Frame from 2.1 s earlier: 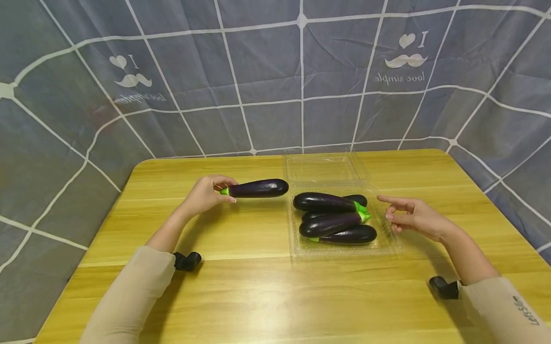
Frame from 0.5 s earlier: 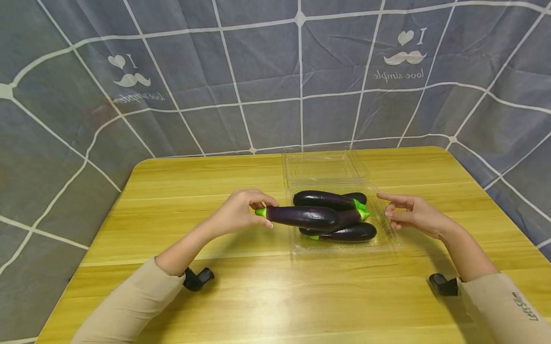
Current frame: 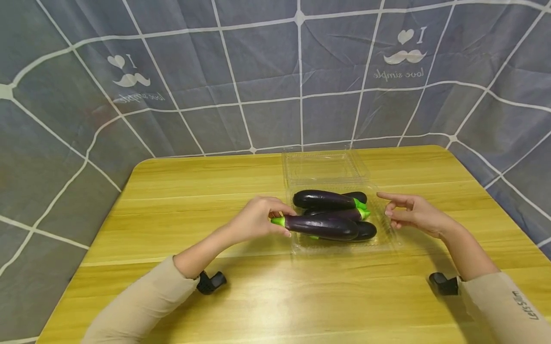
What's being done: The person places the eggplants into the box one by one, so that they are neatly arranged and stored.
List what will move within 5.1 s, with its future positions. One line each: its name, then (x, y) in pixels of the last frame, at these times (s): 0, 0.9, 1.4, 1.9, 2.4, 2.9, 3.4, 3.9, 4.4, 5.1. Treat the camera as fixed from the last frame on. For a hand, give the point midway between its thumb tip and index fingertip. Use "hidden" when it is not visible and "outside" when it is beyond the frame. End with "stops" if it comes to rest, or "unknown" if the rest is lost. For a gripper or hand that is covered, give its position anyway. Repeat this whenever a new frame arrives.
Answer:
dark purple eggplant with green stem: (317, 226) (335, 234) (340, 235) stops
left hand: (291, 227) (312, 240) (318, 241) (316, 242) (316, 241) (313, 239) (296, 205) (284, 184) stops

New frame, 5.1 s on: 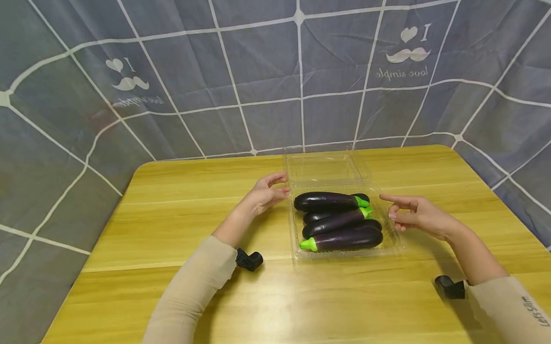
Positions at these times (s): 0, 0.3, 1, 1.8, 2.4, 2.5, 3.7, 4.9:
clear plastic clamshell box with hinged lid: (337, 204) (337, 204) (337, 199) (338, 193) (339, 194) (339, 195) (343, 217) (343, 219)
left hand: (285, 185) (282, 182) (283, 181) (285, 182) (286, 186) (286, 186) (285, 195) (284, 199)

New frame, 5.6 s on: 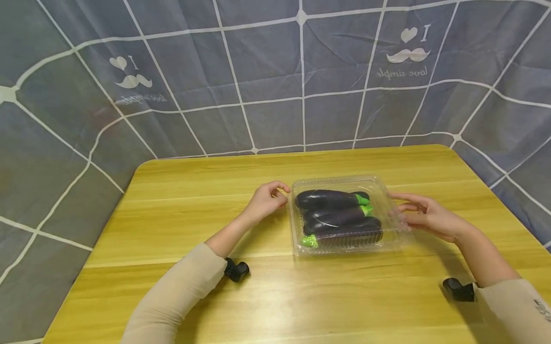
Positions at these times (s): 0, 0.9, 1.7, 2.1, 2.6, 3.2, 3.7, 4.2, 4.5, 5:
left hand: (286, 197) (286, 198) (288, 207) (289, 212) (292, 214) (295, 221) stops
right hand: (393, 206) (396, 210) (394, 212) (396, 215) (397, 218) stops

